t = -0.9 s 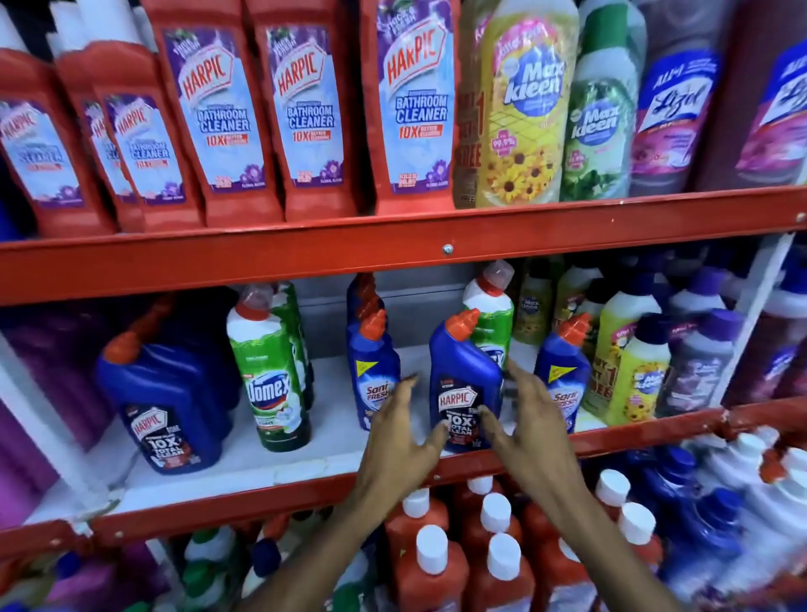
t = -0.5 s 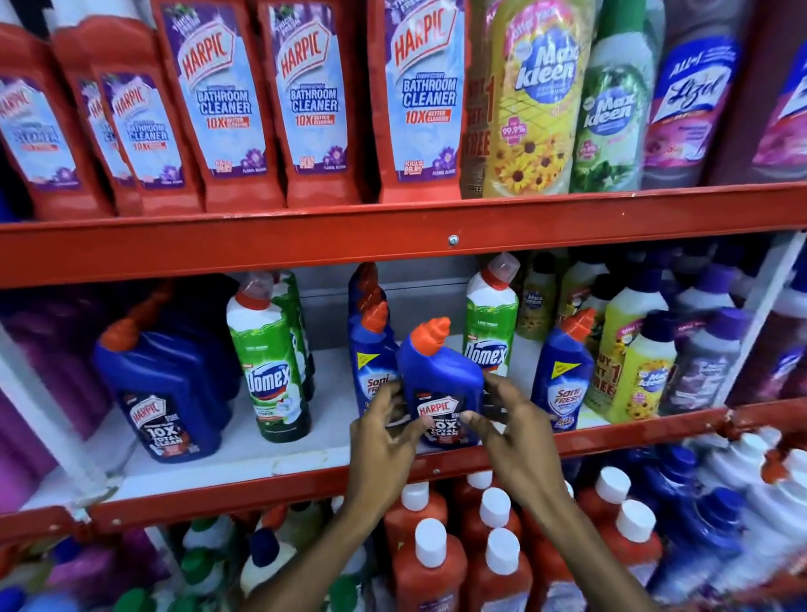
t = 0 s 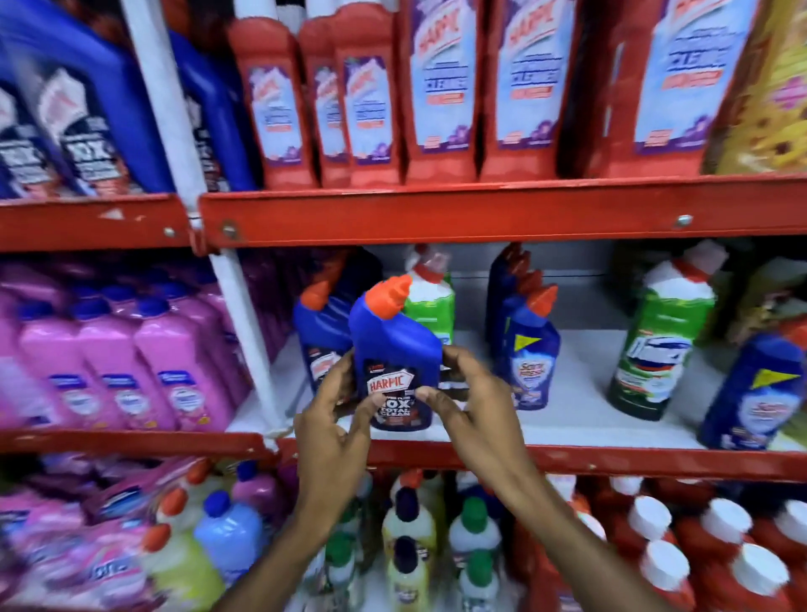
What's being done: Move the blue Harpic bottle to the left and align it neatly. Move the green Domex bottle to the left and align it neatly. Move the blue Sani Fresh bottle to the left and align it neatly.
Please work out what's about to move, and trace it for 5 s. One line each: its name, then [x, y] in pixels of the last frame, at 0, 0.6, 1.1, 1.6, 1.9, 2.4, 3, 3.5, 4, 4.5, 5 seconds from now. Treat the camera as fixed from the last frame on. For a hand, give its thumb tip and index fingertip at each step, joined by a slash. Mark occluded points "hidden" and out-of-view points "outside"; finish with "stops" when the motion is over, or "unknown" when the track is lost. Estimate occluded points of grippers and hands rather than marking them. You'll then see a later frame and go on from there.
blue Harpic bottle: [395, 361] [325, 373] [321, 380] stops
green Domex bottle: [662, 341] [662, 341] [662, 341] [662, 341] [663, 335] [641, 343] [436, 351] [428, 357] stops
blue Sani Fresh bottle: [759, 389] [759, 389] [759, 389] [759, 389] [759, 389] [759, 389] [759, 389] [759, 389] [759, 389] [759, 389] [667, 363]
left hand: [379, 392]/[362, 348] [307, 408]/[297, 368] [447, 416]/[436, 355] [616, 409]/[616, 357] [642, 376]/[625, 330] [632, 385]/[612, 352] [429, 393]/[413, 360] [425, 395]/[398, 353] [587, 422]/[580, 351] [731, 426]/[700, 370] [659, 393]/[647, 354]
right hand: [420, 389]/[428, 351] [340, 399]/[352, 371] [512, 408]/[536, 348] [670, 411]/[710, 363] [676, 394]/[701, 355] [669, 381]/[670, 353] [457, 391]/[459, 361] [462, 392]/[473, 353] [663, 426]/[696, 364] [765, 436]/[792, 387] [681, 408]/[687, 373]

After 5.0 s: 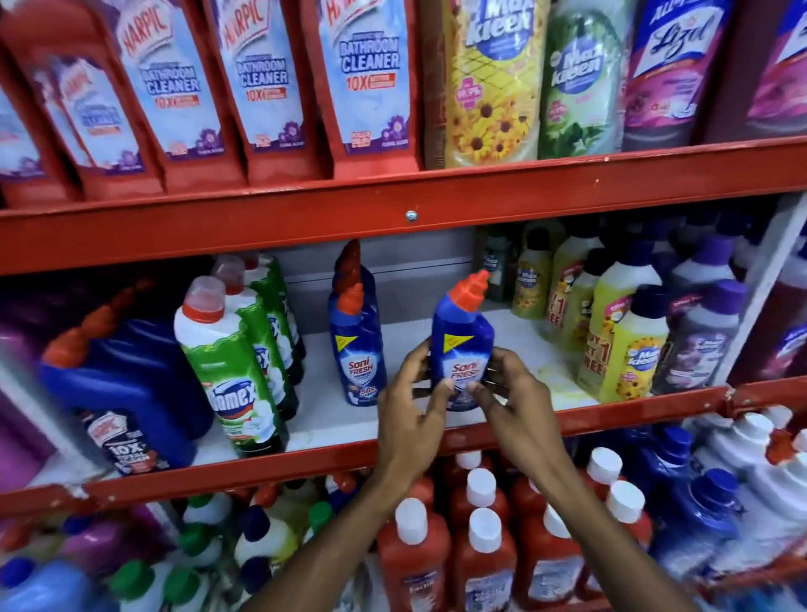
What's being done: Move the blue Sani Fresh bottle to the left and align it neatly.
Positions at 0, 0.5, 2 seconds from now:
blue Sani Fresh bottle: [462, 346] [353, 375] [359, 378]
left hand: [449, 376]/[438, 341] [344, 412]/[334, 376] [203, 391]/[228, 378]
right hand: [471, 386]/[477, 353] [368, 414]/[369, 384] [277, 391]/[267, 376]

